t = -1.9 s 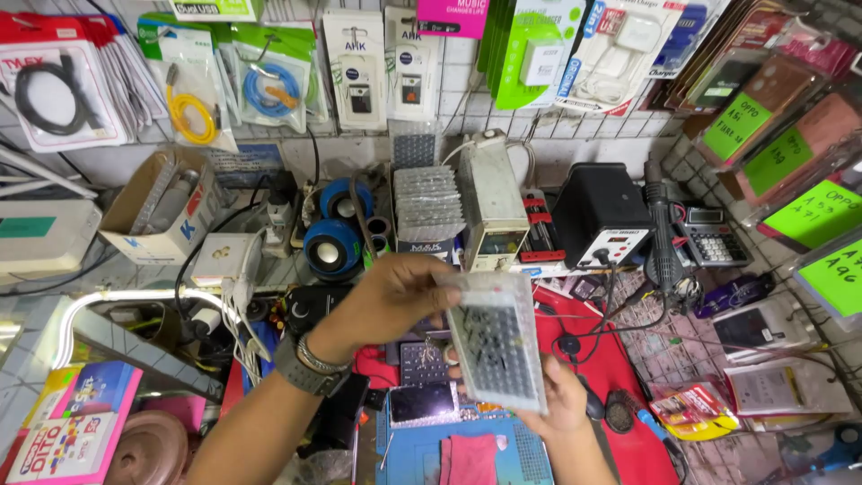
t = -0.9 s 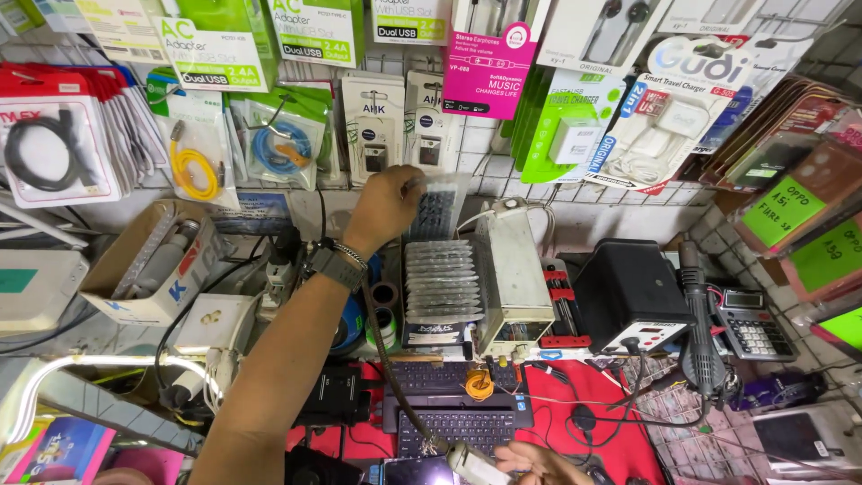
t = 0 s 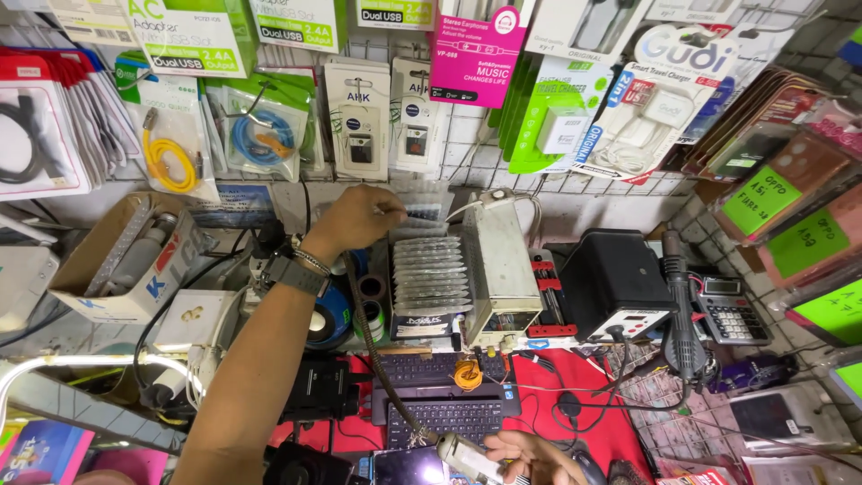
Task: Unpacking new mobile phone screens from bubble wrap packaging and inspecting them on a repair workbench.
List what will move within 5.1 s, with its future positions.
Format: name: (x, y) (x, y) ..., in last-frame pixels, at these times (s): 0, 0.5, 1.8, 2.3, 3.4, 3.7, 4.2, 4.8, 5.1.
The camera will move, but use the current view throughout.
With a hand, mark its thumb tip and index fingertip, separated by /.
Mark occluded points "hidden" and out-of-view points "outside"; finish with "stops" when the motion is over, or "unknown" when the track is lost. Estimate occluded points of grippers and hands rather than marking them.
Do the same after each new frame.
bubble wrap sleeve with small black marking: hidden (419, 197) (416, 206) (396, 186) (468, 470) outside (469, 482) outside (473, 484)
silver-backed phone screen with orange flex cable: hidden hidden (416, 207) (396, 187) (468, 469) outside (469, 477) outside (466, 476)
left hand: (405, 214)/(407, 219) (405, 219)/(407, 231) (404, 183)/(399, 180) (369, 151)/(362, 151) (414, 406)/(433, 378) (418, 425)/(438, 398) (401, 430)/(424, 421) (423, 473)/outside (413, 456)/(415, 467)
right hand: (561, 471)/(503, 434) (548, 467)/(505, 437) (510, 459)/(489, 413) (513, 461)/(492, 416) (533, 484)/outside outside outside/(527, 458) outside/(508, 446) outside/(522, 436)

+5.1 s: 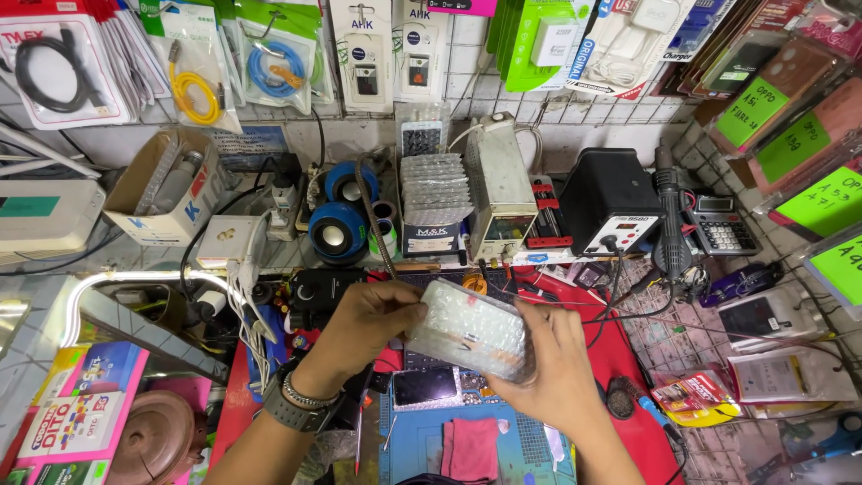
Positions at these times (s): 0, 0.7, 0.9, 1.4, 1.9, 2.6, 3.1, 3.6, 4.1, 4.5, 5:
bubble wrap sleeve with small black marking: (474, 333) (501, 337) (504, 341) (530, 344) (533, 352) (533, 350) (533, 349) (532, 350) (527, 351) (531, 349) (537, 346)
silver-backed phone screen with orange flex cable: (469, 330) (458, 316) (455, 317) (439, 308) (443, 312) (447, 315) (447, 318) (450, 321) (467, 325) (478, 326) (489, 322)
left hand: (424, 309)/(425, 318) (399, 289)/(398, 298) (407, 295)/(405, 305) (375, 284)/(377, 294) (378, 284)/(379, 295) (385, 290)/(385, 302) (385, 294)/(388, 306) (387, 298)/(386, 312) (414, 300)/(410, 312) (426, 299)/(430, 309) (424, 299)/(446, 299)
right hand: (487, 376)/(516, 303) (488, 385)/(534, 298) (478, 379)/(518, 301) (504, 379)/(543, 304) (506, 396)/(549, 311) (500, 382)/(542, 310) (499, 376)/(515, 336) (493, 378)/(512, 331) (497, 381)/(530, 311) (501, 375)/(527, 316) (507, 373)/(533, 310)

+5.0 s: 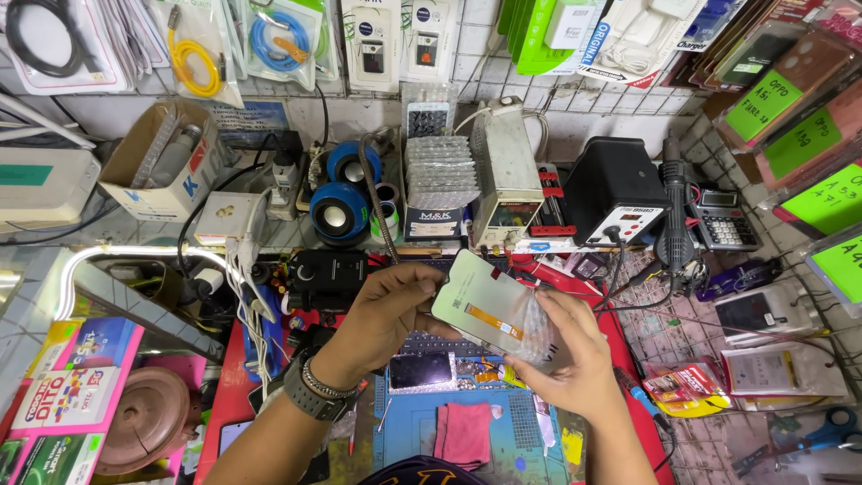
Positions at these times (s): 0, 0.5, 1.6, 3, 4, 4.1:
bubble wrap sleeve with small black marking: (541, 334) (534, 335) (503, 333) (510, 398) (481, 365) (477, 364)
silver-backed phone screen with orange flex cable: (494, 309) (487, 309) (486, 324) (506, 387) (481, 365) (477, 364)
left hand: (430, 283)/(453, 284) (437, 299)/(442, 292) (455, 324)/(463, 311) (477, 355)/(480, 345) (454, 309)/(459, 309) (453, 301)/(456, 302)
right hand: (510, 360)/(539, 298) (503, 355)/(537, 298) (483, 358)/(515, 297) (514, 375)/(473, 320) (514, 369)/(441, 359) (516, 361)/(439, 351)

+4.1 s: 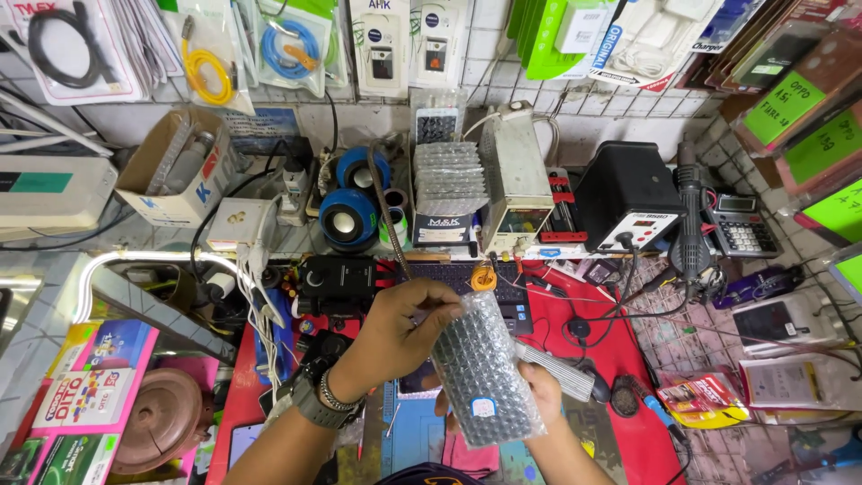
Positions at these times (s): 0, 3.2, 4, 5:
bubble wrap sleeve with small black marking: (482, 370) (437, 126) hidden hidden
silver-backed phone screen with orange flex cable: (482, 370) (437, 126) hidden hidden
bubble-wrapped dark phone screen: (436, 124) (436, 124) (433, 126) (414, 111)
left hand: (458, 308)/(461, 308) (431, 134)/(423, 149) (420, 100)/(420, 95) (385, 78)/(382, 68)
right hand: (522, 368)/(445, 357) (503, 336)/(492, 312) (502, 339)/(495, 315) (491, 343)/(488, 317)

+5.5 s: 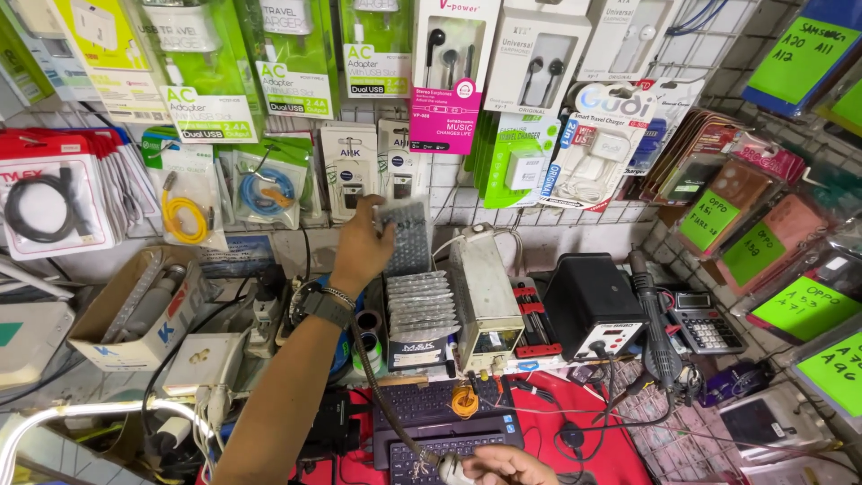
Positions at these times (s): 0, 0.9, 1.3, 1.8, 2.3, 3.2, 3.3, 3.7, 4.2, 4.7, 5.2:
bubble wrap sleeve marked A52 5G: hidden (410, 244) (405, 239) (365, 223) (329, 276) (455, 474) outside outside outside outside outside
gold-backed phone screen: hidden (410, 246) (405, 242) (365, 225) (329, 278) (455, 474) outside outside outside outside outside
left hand: (392, 230)/(383, 203) (403, 231)/(398, 221) (393, 218)/(392, 214) (343, 198)/(343, 196) (297, 240)/(288, 234) (419, 436)/(427, 394) (425, 448)/(433, 409) (444, 467)/(448, 447) (426, 463)/(446, 460) (411, 468)/(424, 462) outside
right hand: (486, 478)/(477, 449) (485, 482)/(476, 453) (484, 481)/(477, 451) outside/(475, 456) outside/(465, 465) outside outside outside outside outside outside

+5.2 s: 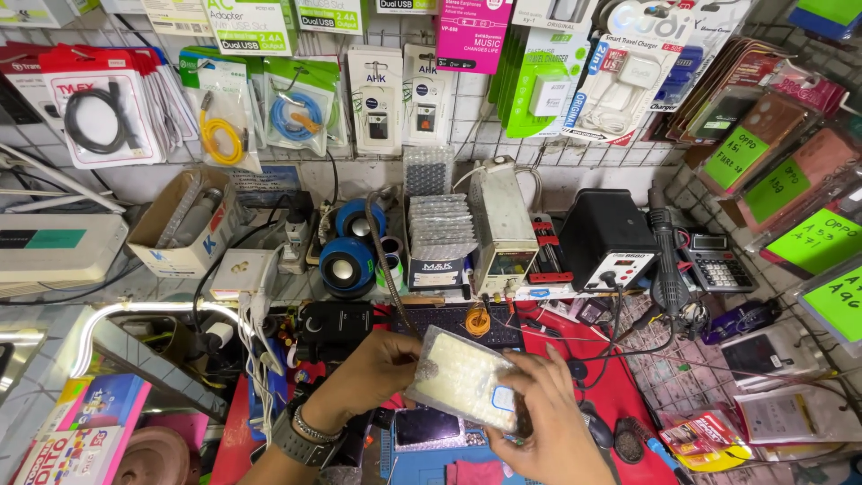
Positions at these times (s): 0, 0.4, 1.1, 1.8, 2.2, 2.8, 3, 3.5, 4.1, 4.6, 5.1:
bubble wrap sleeve marked A52 5G: (469, 381) (472, 378) (493, 378) (504, 384) (508, 384) (512, 384) (511, 382) (507, 384) (517, 387) (531, 386) (543, 374)
gold-backed phone screen: (466, 379) (464, 373) (454, 358) (447, 354) (445, 354) (436, 349) (438, 351) (435, 353) (441, 355) (454, 353) (468, 353)
left hand: (434, 371)/(447, 373) (435, 358)/(422, 380) (404, 332)/(409, 339) (394, 328)/(400, 335) (391, 329)/(401, 332) (381, 326)/(389, 330) (382, 328)/(392, 332) (382, 331)/(390, 336) (384, 328)/(389, 337) (393, 338)/(408, 330) (404, 354)/(402, 344)
right hand: (485, 429)/(499, 380) (475, 421)/(503, 340) (487, 417)/(521, 339) (486, 420)/(520, 337) (481, 417)/(517, 338) (481, 419)/(516, 340) (481, 416)/(514, 332) (471, 417)/(501, 340) (487, 418)/(510, 343) (493, 408)/(522, 345) (508, 381)/(547, 344)

